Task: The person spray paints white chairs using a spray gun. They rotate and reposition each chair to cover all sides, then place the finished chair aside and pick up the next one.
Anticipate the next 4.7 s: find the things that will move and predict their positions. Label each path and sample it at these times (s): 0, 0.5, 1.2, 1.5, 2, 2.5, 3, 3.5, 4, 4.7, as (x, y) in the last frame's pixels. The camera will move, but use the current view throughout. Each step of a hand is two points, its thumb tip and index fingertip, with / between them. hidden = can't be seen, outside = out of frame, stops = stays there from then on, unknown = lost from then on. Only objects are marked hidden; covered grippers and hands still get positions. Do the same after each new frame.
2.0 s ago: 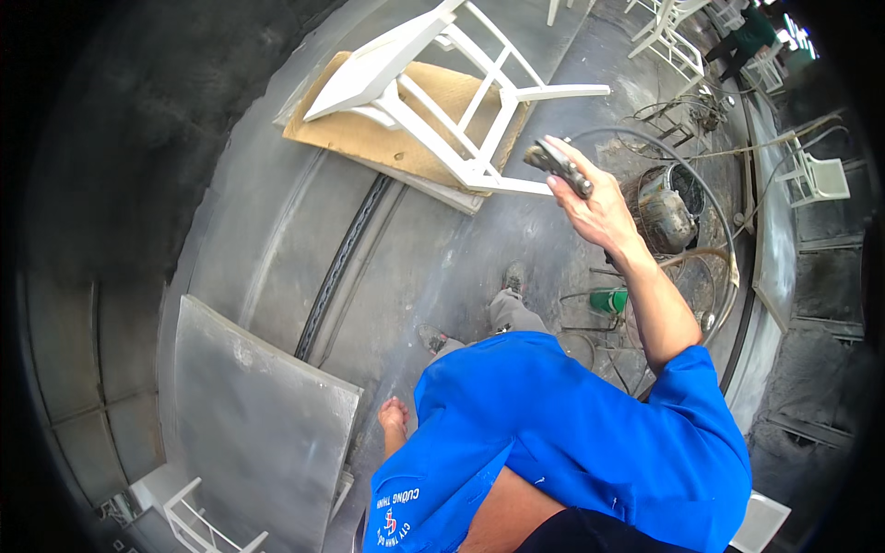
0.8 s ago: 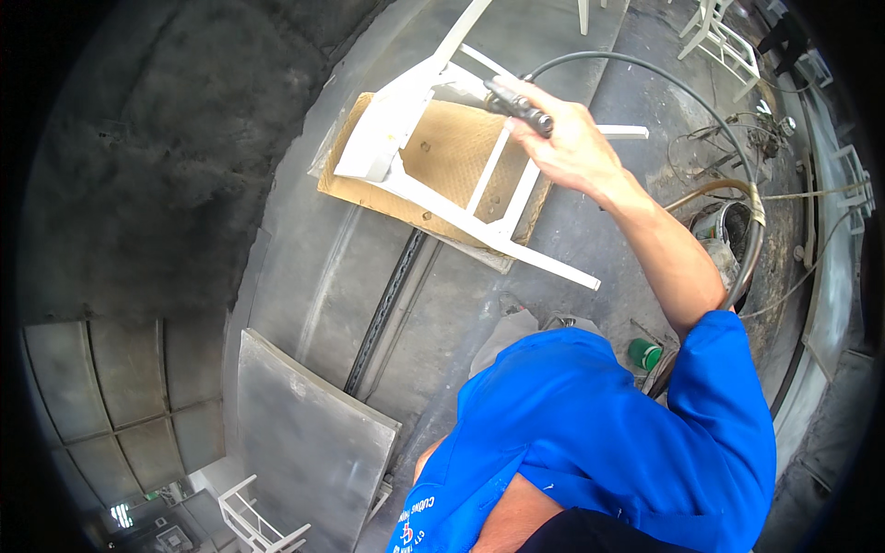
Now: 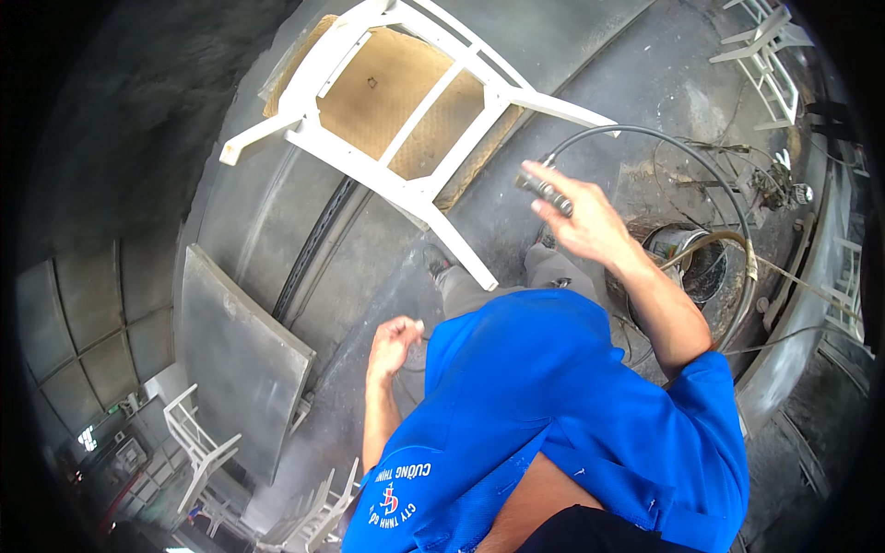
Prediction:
white cane-back chair: (394, 118) (394, 118) (397, 100) (389, 99) (388, 95) (364, 83) (364, 66) (394, 17) outside outside
metal spray gun: (545, 192) (600, 180) (688, 172) (667, 145) (601, 14) (489, 2) (569, 11) (638, 30) (692, 54) (698, 42)
dark spray hose: (748, 249) (775, 229) (820, 167) (723, 81) outside outside (745, 28) (798, 134) (774, 91) (709, 0)
left hand: (422, 331)/(423, 338) (463, 284)/(453, 290) (480, 266)/(477, 281) (487, 267)/(485, 285) (495, 273)/(490, 287) (515, 275)/(511, 290) (264, 157)/(282, 166) (226, 73)/(220, 94) unknown
right hand: (538, 205)/(526, 165) (598, 196)/(588, 157) (712, 191)/(681, 131) (643, 40)/(621, 8) outside outside (602, 65)/(562, 13) (656, 94)/(626, 30) outside unknown

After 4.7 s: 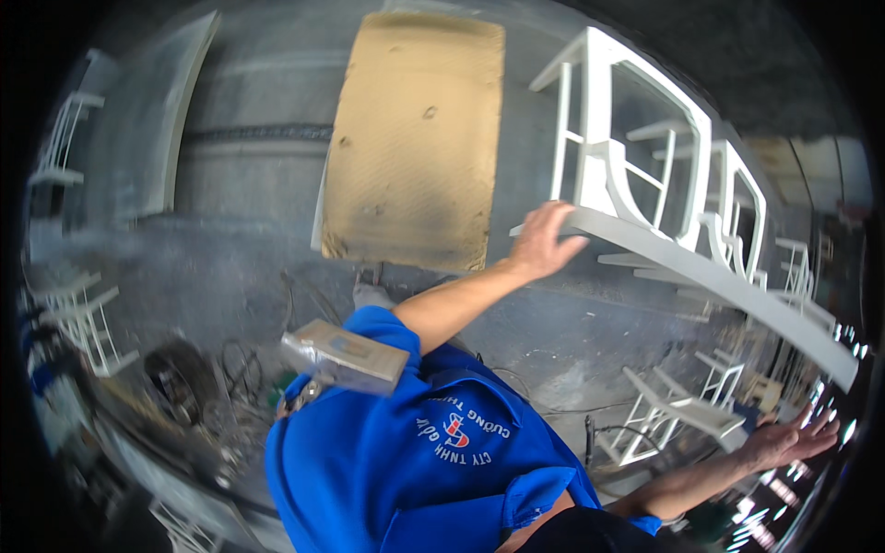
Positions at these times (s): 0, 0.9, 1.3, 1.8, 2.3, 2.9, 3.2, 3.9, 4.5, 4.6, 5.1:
white cane-back chair: (643, 187) (545, 132) stops
brown cardboard sheet: (415, 142) (398, 148) (329, 150) (213, 152) (73, 188) (117, 183) (117, 187) (97, 196) (101, 174) (104, 172) (94, 168)
metal spray gun: (592, 435) (566, 326) hidden hidden hidden hidden hidden hidden (81, 218) (78, 209) (63, 257)
dark spray hose: (639, 435) (620, 323) hidden hidden hidden hidden (136, 119) (102, 217) (70, 213) (67, 209) (42, 236)
left hand: (580, 242)/(568, 208) (363, 228)/(371, 237) (265, 187)/(280, 185) (152, 179)/(159, 185) (36, 258)/(36, 252) (105, 247)/(110, 247) (109, 259)/(116, 264) (77, 248)/(82, 248) (79, 223)/(86, 228) (85, 223)/(91, 230) (70, 240)/(79, 232)
right hand: (801, 435)/(835, 435) (745, 302)/(772, 299) (607, 253)/(617, 248) (333, 194)/(349, 138) (157, 211)/(158, 164) (116, 180)/(115, 157) (113, 172)/(113, 153) (93, 197)/(94, 176) (77, 195)/(80, 174) (75, 200)/(78, 177) (54, 194)/(57, 176)

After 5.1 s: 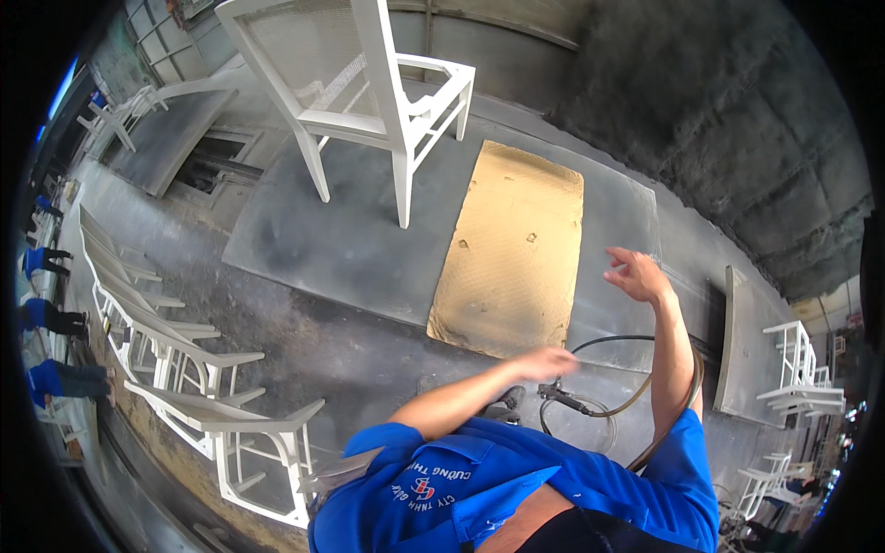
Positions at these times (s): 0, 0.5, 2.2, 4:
metal spray gun: (560, 395) (557, 327) (672, 43) (562, 199)
dark spray hose: (694, 366) (690, 381) (683, 297) (556, 419)
left hand: (573, 371)/(576, 363) (641, 477)/(651, 445) (275, 22)/(266, 5) unknown
right hand: (606, 276)/(609, 249) (575, 296)/(581, 266) (647, 29)/(687, 16) (542, 191)/(585, 177)

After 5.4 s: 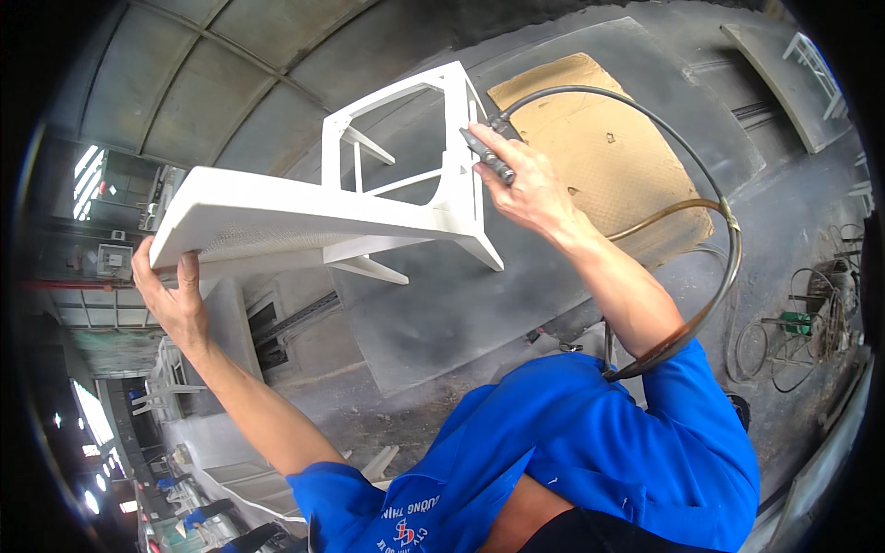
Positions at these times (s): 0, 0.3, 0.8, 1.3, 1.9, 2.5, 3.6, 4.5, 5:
white cane-back chair: (373, 207) (367, 204) (365, 215) (358, 244) (360, 250) (371, 241) (378, 238) (442, 137) (442, 137)
metal spray gun: (489, 152) (435, 163) (503, 152) (444, 147) (436, 129) (438, 144) (632, 125) (617, 260) (387, 238)
dark spray hose: (727, 214) (680, 193) (722, 220) (667, 139) (655, 130) (646, 134) (753, 197) (747, 387) (603, 280)
left hand: (187, 250)/(153, 237) (182, 254)/(151, 241) (181, 262)/(154, 245) (141, 310)/(151, 285) (126, 320)/(152, 288) (129, 312)/(157, 279) (174, 326)/(160, 318) (286, 155)/(301, 145) outside
right hand: (475, 169)/(468, 129) (430, 181)/(420, 141) (492, 167)/(485, 124) (435, 161)/(419, 132) (428, 146)/(412, 120) (431, 158)/(415, 135) (628, 129)/(617, 102) (599, 281)/(618, 221) (383, 251)/(365, 214)

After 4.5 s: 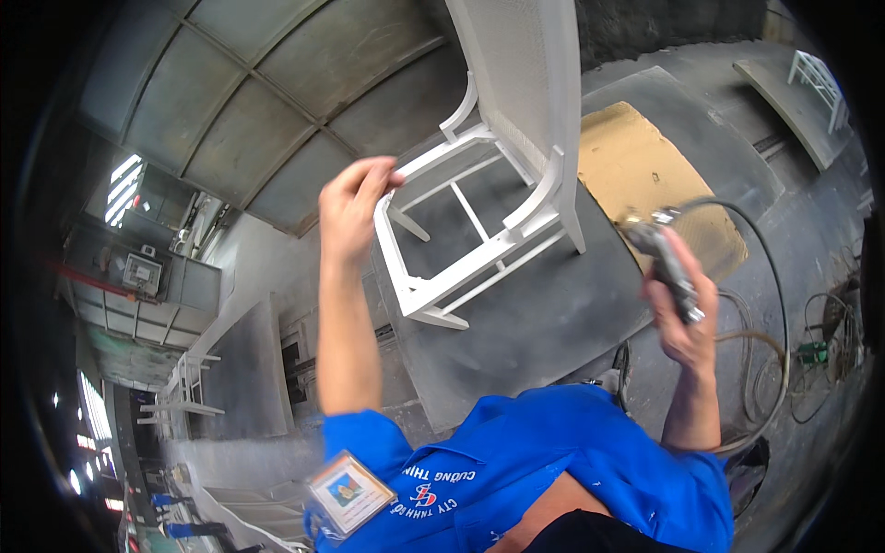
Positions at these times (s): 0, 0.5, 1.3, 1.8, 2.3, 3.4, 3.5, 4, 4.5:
white cane-back chair: (491, 180) (491, 180) (491, 180) (491, 180) (484, 159) (443, 229) (429, 218) (399, 251) (439, 213)
metal spray gun: (664, 263) (455, 258) (458, 248) (614, 326) (723, 423) (670, 234) (653, 238) (591, 284) (624, 260)
dark spray hose: (784, 353) (654, 282) (651, 297) (784, 399) hidden (776, 209) (754, 215) (652, 211) (701, 191)
left hand: (380, 163)/(390, 158) outside (204, 536)/(168, 533) (344, 292)/(323, 215) (561, 100)/(524, 95) (409, 283)/(358, 314) (327, 223)/(299, 273) (255, 255)/(253, 271) (266, 182)/(272, 206)
right hand: (651, 283)/(663, 230) (449, 271)/(436, 234) (453, 260)/(443, 224) (604, 344)/(601, 296) (709, 437)/(732, 401) (668, 240)/(664, 229) (650, 242)/(647, 239) (590, 284)/(577, 281) (636, 260)/(608, 263)

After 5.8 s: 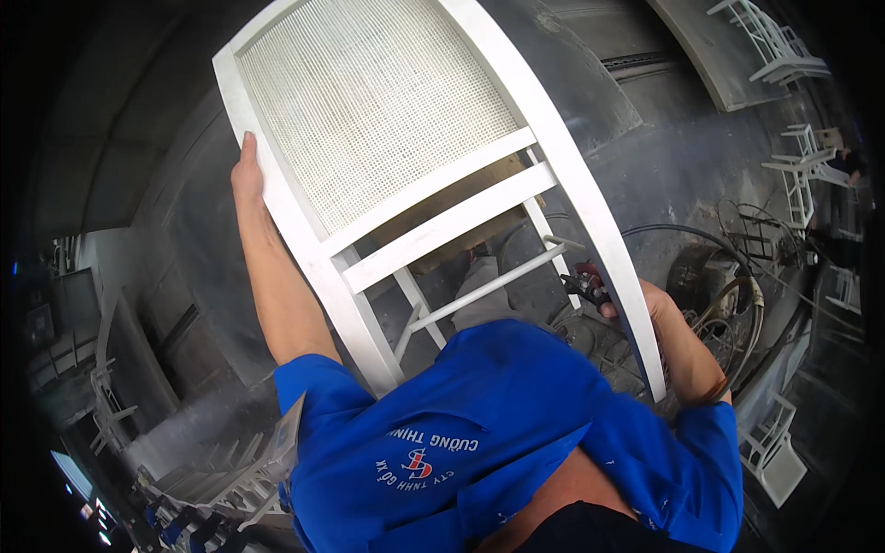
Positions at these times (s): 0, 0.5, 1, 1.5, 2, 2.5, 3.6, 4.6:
white cane-back chair: (422, 200) (422, 181) (431, 170) (450, 213) stops
metal spray gun: (585, 286) (616, 322) (697, 373) (782, 366) (837, 370) hidden hidden (456, 100)
dark spray hose: (752, 286) (776, 306) (780, 405) (767, 480) (716, 459) (706, 473) (776, 447) (706, 314)
left hand: (249, 132)/(264, 139) (300, 168)/(284, 159) (316, 182)/(289, 159) (361, 108)/(356, 100) (633, 430)/(650, 405) (598, 425)/(596, 418) (550, 447)/(549, 439) (558, 447)/(553, 437)
right hand: (602, 323)/(580, 270) (620, 363)/(604, 295) (688, 394)/(700, 360) (782, 383)/(795, 348) (837, 391)/(843, 357) unknown

